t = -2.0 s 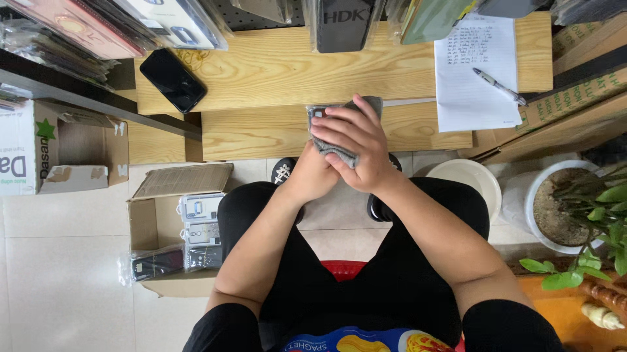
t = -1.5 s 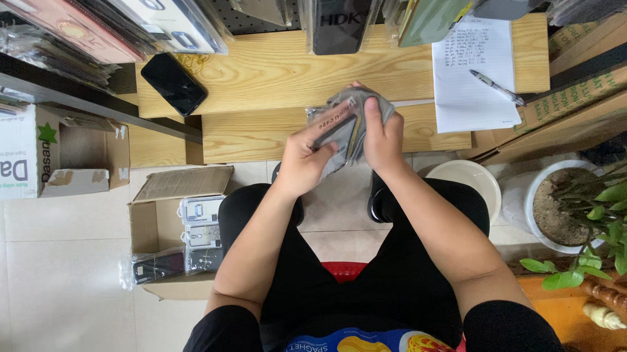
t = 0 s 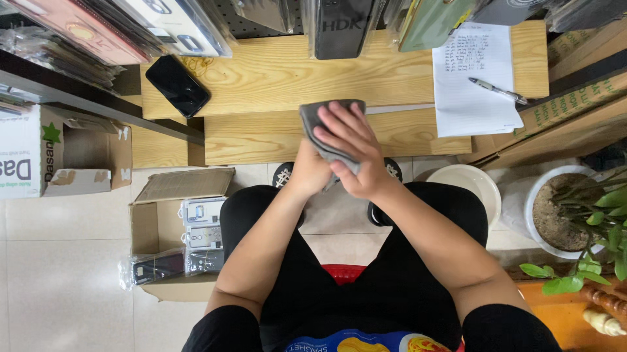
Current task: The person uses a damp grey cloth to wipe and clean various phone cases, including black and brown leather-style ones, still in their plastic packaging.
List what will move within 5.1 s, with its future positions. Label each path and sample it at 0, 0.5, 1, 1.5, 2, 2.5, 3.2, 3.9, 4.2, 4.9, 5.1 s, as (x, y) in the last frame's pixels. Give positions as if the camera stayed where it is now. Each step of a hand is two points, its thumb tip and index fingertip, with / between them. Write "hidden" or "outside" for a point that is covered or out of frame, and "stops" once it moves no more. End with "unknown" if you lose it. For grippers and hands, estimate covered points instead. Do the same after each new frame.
grey cloth: (328, 125) (346, 136) (358, 128) (353, 127) (348, 137) (377, 106) (369, 106) (347, 125) (356, 102) (371, 116) (369, 104)
black phone case in plastic sleeve: (337, 138) (338, 142) (340, 146) (323, 132) (273, 108) (311, 102) (304, 104) (264, 93) (303, 105) (338, 132) (313, 116)
left hand: (345, 151)/(353, 129) (340, 158)/(346, 166) (339, 159)/(358, 132) (317, 119)/(306, 95) (246, 93)/(234, 83) (325, 116)/(321, 102) (324, 115)/(318, 102) (284, 100)/(277, 87) (325, 117)/(324, 106) (337, 152)/(340, 149) (319, 133)/(320, 127)
right hand: (333, 167)/(314, 134) (324, 165)/(310, 143) (368, 105)/(352, 127) (345, 129)/(340, 100) (345, 135)/(338, 146) (385, 102)/(382, 103) (370, 113)/(367, 87) (371, 122)/(355, 122) (351, 124)/(349, 90) (397, 100)/(387, 103) (378, 140)/(362, 97)

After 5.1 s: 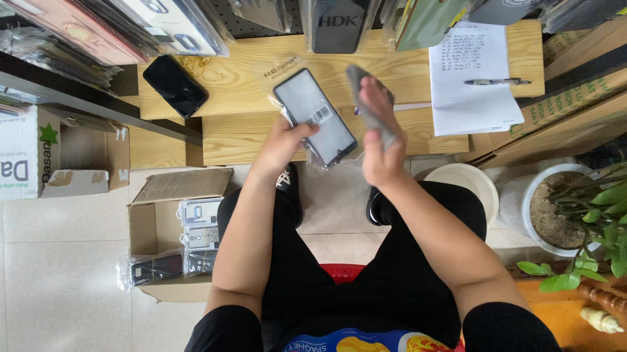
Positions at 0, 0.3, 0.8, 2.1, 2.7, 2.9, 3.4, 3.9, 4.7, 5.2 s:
grey cloth: (368, 103) (319, 152) (341, 116) (328, 134) (365, 115) (352, 133) (319, 184) (333, 161) (341, 131) (313, 149)
black phone case in plastic sleeve: (313, 115) (299, 106) (338, 142) (330, 107) (341, 147) (321, 134) (269, 104) (303, 105) (331, 155) (305, 111)
left hand: (319, 132)/(320, 127) (276, 105)/(313, 94) (326, 119)/(351, 117) (325, 127)/(337, 112) (339, 131)/(345, 118) (316, 110)/(320, 99) (259, 101)/(241, 90) (312, 122)/(285, 90) (318, 126)/(337, 109) (273, 106)/(313, 86)
right hand: (378, 139)/(362, 96) (297, 190)/(284, 157) (334, 140)/(330, 103) (332, 166)/(316, 129) (372, 110)/(362, 92) (367, 135)/(343, 113) (326, 201)/(308, 167) (344, 174)/(321, 141) (343, 175)/(324, 132) (296, 194)/(285, 159)

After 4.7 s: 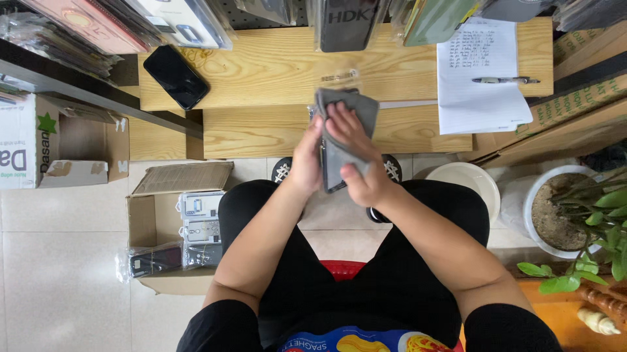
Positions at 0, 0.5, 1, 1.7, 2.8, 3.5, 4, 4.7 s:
grey cloth: (347, 127) (317, 145) (361, 106) (345, 132) (371, 110) (334, 141) (320, 158) (325, 124)
black phone case in plastic sleeve: (335, 152) (310, 106) (346, 165) hidden (305, 91) (268, 82) (273, 83) (284, 104)
left hand: (323, 122)/(342, 104) (277, 100)/(319, 80) (341, 132)/(359, 116) (355, 146)/(369, 137) (315, 104)/(310, 96) (287, 104)/(286, 105) (290, 100)/(289, 96) (270, 105)/(290, 80)
right hand: (347, 173)/(329, 128) (298, 191)/(288, 155) (340, 139)/(340, 97) (326, 155)/(316, 131) (384, 83)/(376, 95) (354, 127)/(341, 135) (330, 140)/(323, 162) (314, 164)/(312, 134)

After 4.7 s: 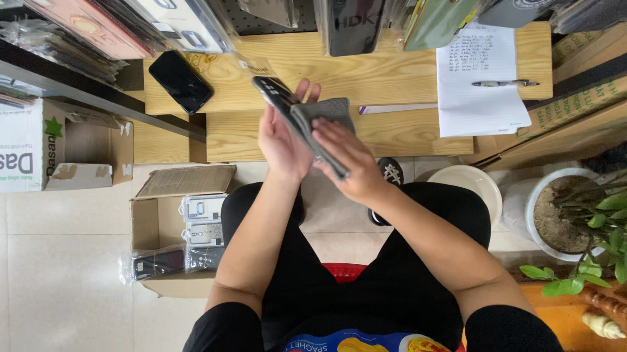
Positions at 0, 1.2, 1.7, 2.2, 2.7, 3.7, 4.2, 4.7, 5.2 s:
grey cloth: (326, 127) (377, 105) (344, 114) (341, 122) (342, 117) (336, 129) (358, 127) (367, 117) (354, 113)
black phone case in plastic sleeve: (286, 108) (361, 164) (343, 170) (331, 148) (320, 127) hidden hidden (349, 143) (334, 149)
left hand: (273, 108)/(292, 84) (378, 173)/(385, 131) (352, 142)/(361, 114) (349, 144)/(349, 136) (336, 132)/(337, 138) (340, 138)/(347, 124) (354, 147)/(359, 149) (346, 151)/(368, 139) (341, 142)/(338, 94)
right hand: (315, 166)/(313, 137) (386, 114)/(370, 90) (340, 149)/(331, 116) (326, 167)/(315, 137) (337, 156)/(326, 126) (323, 176)/(305, 138) (335, 150)/(328, 124) (373, 119)/(353, 107) (351, 158)/(348, 109)

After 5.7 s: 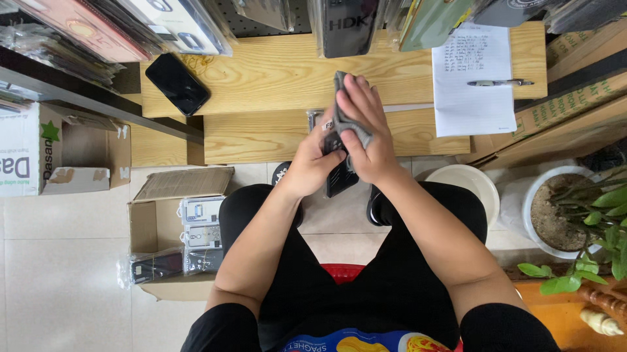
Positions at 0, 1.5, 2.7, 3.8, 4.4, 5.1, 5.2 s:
grey cloth: (349, 112) (362, 114) (349, 118) (318, 136) (357, 110) (353, 171) (343, 183)
black phone case in plastic sleeve: (338, 161) (335, 154) (337, 142) hidden hidden (278, 158) (274, 158)
left hand: (346, 154)/(344, 104) (338, 147)/(331, 98) (345, 154)/(329, 92) (319, 131)/(300, 88) (348, 163)/(355, 122) (244, 109)/(267, 85) (251, 110)/(275, 89)
right hand: (345, 133)/(339, 96) (360, 108)/(353, 128) (351, 110)/(341, 130) (322, 164)/(306, 141) (365, 114)/(347, 95) (340, 129)/(329, 141) (323, 150)/(316, 164)

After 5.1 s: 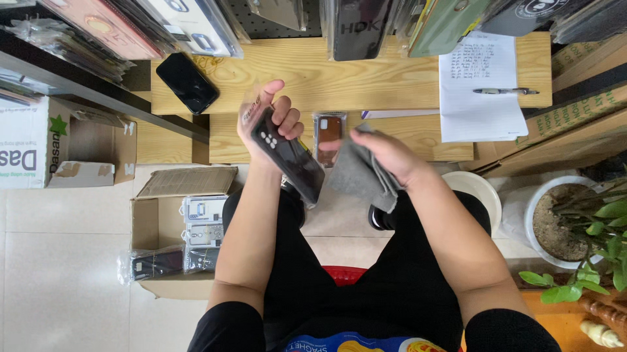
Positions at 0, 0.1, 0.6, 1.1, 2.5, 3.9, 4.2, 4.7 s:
grey cloth: (361, 172) (350, 184) (358, 148) (355, 124) (401, 100) (356, 104) (354, 122) (320, 163)
black phone case in plastic sleeve: (288, 156) (283, 157) (319, 113) (338, 88) stops
brown phone case in plastic sleeve: (329, 137) (329, 137) (329, 137) (329, 137) (344, 130) (376, 204) (338, 221) hidden
left hand: (255, 108)/(279, 85) (261, 110)/(286, 90) (303, 98)/(323, 89) (329, 113)/(314, 106) (334, 170)/(318, 141) (353, 168)/(359, 135) (325, 140)/(352, 130) (287, 118)/(322, 109)
right hand: (349, 131)/(338, 142) (332, 151)/(324, 164) (358, 111)/(361, 124) (370, 88)/(371, 100) (434, 79)/(426, 89) (352, 124)/(352, 88) (337, 163)/(334, 126) (324, 195)/(303, 172)

